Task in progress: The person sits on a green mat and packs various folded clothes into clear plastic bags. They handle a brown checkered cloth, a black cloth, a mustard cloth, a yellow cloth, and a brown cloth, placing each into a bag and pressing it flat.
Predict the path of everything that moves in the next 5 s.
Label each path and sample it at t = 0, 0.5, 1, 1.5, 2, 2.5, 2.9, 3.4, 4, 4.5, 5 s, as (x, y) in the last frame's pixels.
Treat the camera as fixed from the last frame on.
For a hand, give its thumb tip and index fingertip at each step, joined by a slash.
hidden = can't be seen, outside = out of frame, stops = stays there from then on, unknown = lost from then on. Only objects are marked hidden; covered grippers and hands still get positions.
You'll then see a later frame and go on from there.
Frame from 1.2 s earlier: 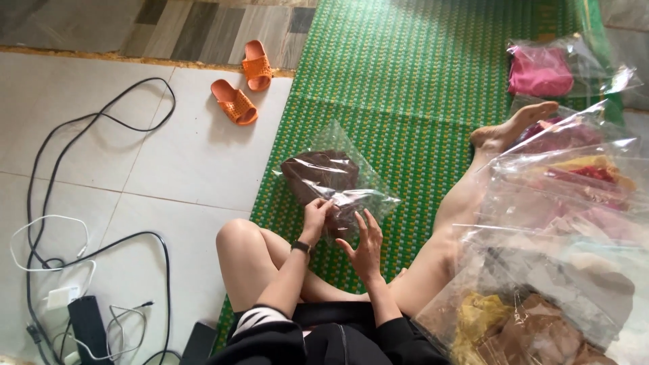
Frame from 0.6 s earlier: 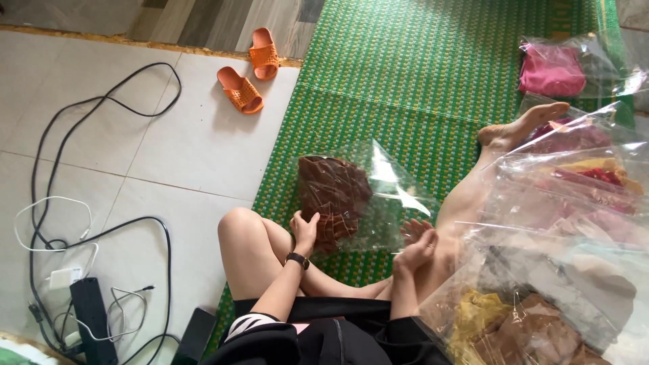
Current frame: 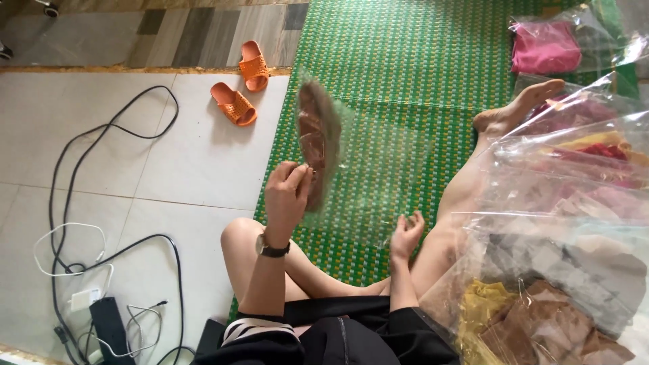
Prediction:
brown cloth: (317, 142) (359, 209) (393, 199) (372, 193) (367, 207) (348, 216) (383, 244) (335, 193) (346, 184) (335, 215) (346, 229)
clear plastic bag: (360, 167) (355, 155) (263, 166) (236, 170) (221, 171) stops
left hand: (312, 170)/(311, 170) (306, 192)/(315, 185) (168, 204)/(177, 198) (179, 226)/(176, 223) (356, 245)/(361, 218) (322, 206)/(328, 202) (314, 239)/(317, 219) (223, 190)/(215, 173) (231, 222)/(237, 212) (295, 227)/(304, 210) (328, 223)/(322, 216)
right hand: (401, 214)/(412, 211) (383, 216)/(372, 215) (391, 222)/(392, 221) (380, 216)/(383, 216) (360, 224)/(360, 220) (358, 224)/(366, 213) (445, 214)/(443, 203) (481, 214)/(485, 194) (502, 202)/(496, 196) (381, 230)/(388, 215) (354, 227)/(356, 224)

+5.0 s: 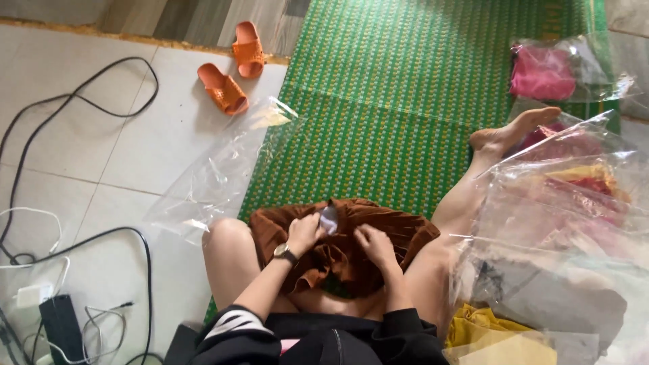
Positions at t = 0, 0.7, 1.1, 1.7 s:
brown cloth: (343, 238) (347, 231) (381, 249) (387, 252)
left hand: (324, 230)/(318, 221) (372, 237)/(371, 232) (379, 273)/(372, 244) (360, 253)/(347, 249)
right hand: (353, 238)/(354, 235) (379, 209)/(374, 187) (428, 209)/(438, 196) (451, 251)/(452, 215)

